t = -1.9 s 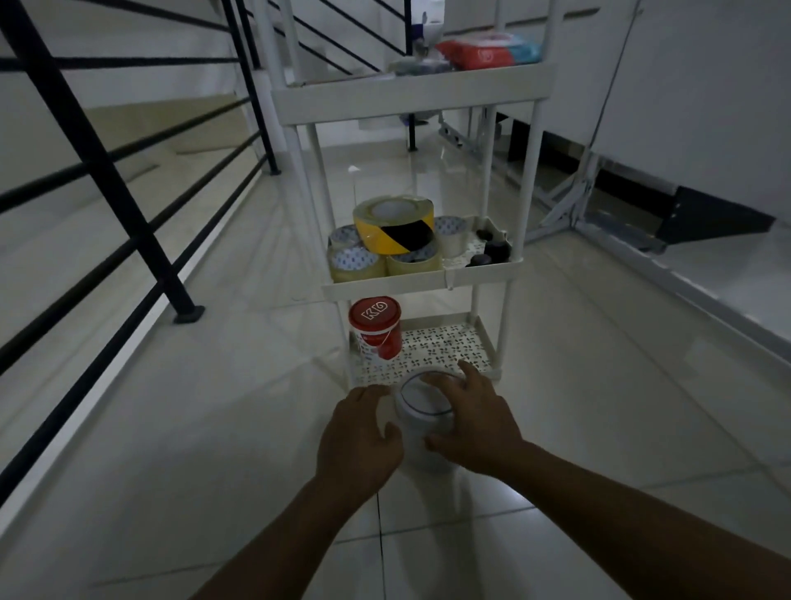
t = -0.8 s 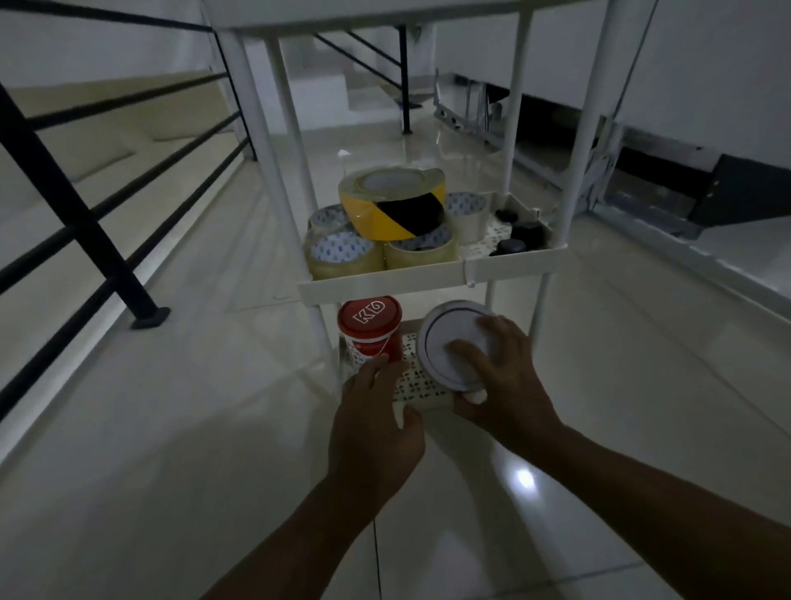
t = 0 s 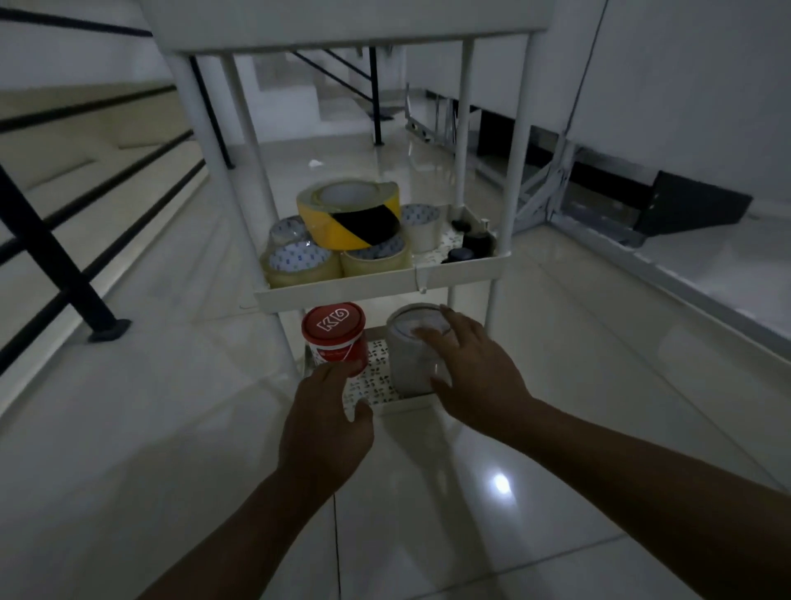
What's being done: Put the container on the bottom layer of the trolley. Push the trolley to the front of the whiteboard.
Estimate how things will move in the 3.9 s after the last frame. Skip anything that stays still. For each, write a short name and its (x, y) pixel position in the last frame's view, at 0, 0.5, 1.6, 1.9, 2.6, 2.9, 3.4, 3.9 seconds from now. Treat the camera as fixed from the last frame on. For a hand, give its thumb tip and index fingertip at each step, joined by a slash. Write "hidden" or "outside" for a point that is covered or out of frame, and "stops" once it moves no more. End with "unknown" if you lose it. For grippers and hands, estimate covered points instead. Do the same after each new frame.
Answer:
white four-tier trolley: (377, 210) (377, 210) (377, 210) (377, 210) (359, 34) (359, 39) (365, 19) (374, 18)
left hand: (362, 403)/(361, 362) (309, 319)/(243, 259) (261, 34)/outside outside outside outside outside unknown
right hand: (430, 376)/(418, 322) (494, 253)/(538, 197) (467, 32)/outside outside outside outside outside outside

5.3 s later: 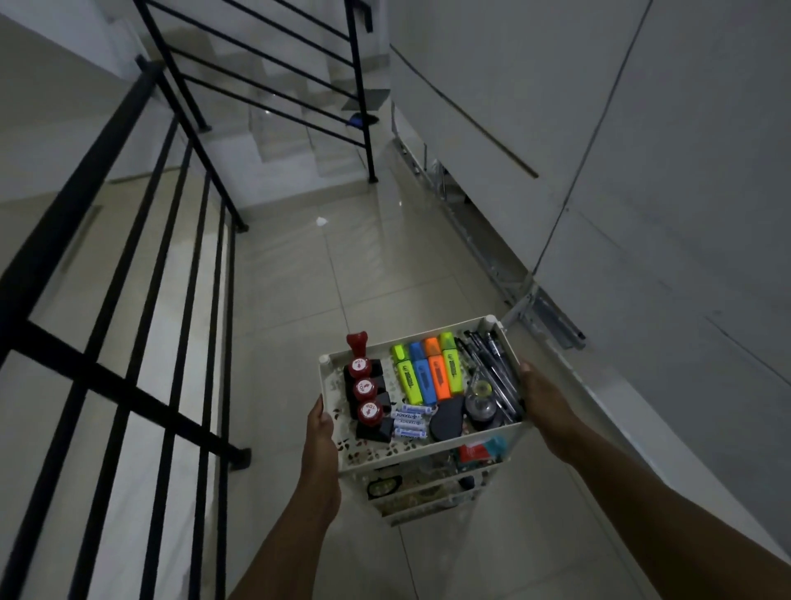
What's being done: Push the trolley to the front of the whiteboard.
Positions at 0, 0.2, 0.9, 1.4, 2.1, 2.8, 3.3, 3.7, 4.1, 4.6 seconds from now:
white four-tier trolley: (426, 421) (425, 414) (451, 370) (481, 351) (507, 326) (559, 312) (598, 314) (605, 291) (614, 273) (657, 278)
left hand: (326, 410)/(330, 392) (329, 398)/(334, 381) (380, 315)/(392, 305) (432, 280)/(447, 272) (482, 251)/(496, 254) (499, 265)/(510, 258) (559, 243)/(573, 240) (593, 221)/(609, 224) (581, 217)/(595, 219) (596, 238)/(603, 233)
right hand: (523, 362)/(500, 368) (527, 361)/(504, 361) (559, 371)/(538, 365) (576, 393)/(573, 381) (584, 381)/(588, 382) (683, 331)/(651, 338) (697, 370)/(686, 378) (664, 346)/(672, 361) (711, 314)/(708, 330) outside/(772, 316)

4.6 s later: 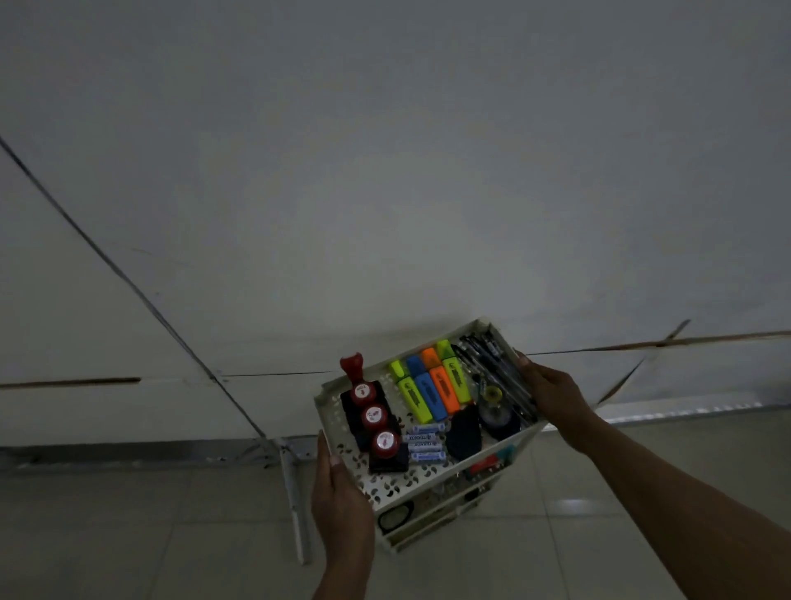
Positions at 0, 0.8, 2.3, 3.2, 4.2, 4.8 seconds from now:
white four-tier trolley: (429, 433) (429, 411) (433, 401) (437, 413) stops
red-handled stamp: (353, 369) (353, 369) (353, 369) (353, 369) (385, 331) (386, 331)
left hand: (331, 457)/(323, 434) (348, 382)/(350, 361) (340, 383)/(355, 365) (379, 336)/(355, 300) (384, 407)/(384, 371) (386, 407)/(384, 372)
right hand: (521, 354)/(510, 366) (551, 356)/(539, 350) (533, 360)/(524, 373) (461, 320)/(457, 295) (407, 336)/(386, 323) (399, 336)/(389, 323)

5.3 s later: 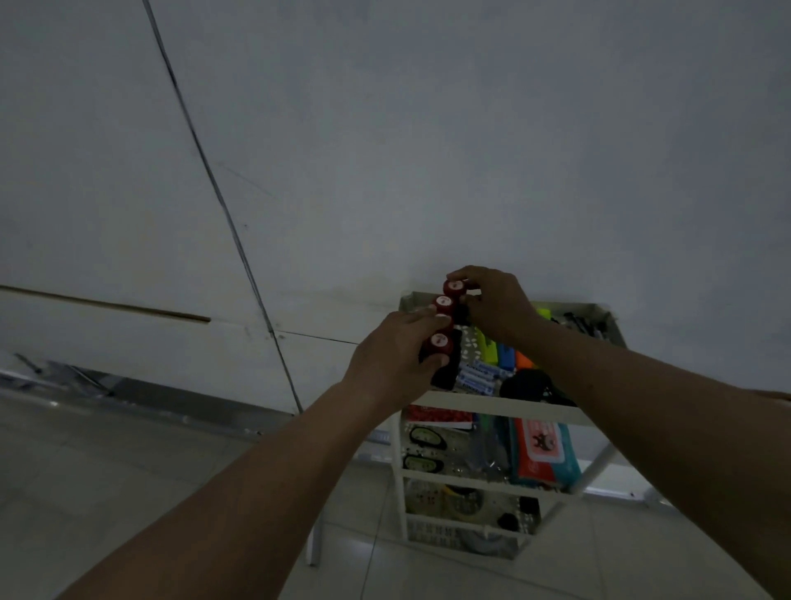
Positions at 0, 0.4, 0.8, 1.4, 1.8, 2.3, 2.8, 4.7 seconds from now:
left hand: (445, 353)/(445, 310) (432, 311)/(424, 285) (324, 373)/(380, 389) (389, 452)/(375, 523) (417, 498)/(383, 460) (423, 481)/(404, 450) (391, 533)/(376, 511) (418, 534)/(403, 504)
right hand: (469, 299)/(456, 277) (509, 269)/(505, 239) outside/(768, 403) (708, 480)/(645, 542) (582, 540)/(606, 493) (545, 520)/(584, 480) (543, 584)/(575, 543) (507, 565)/(534, 540)

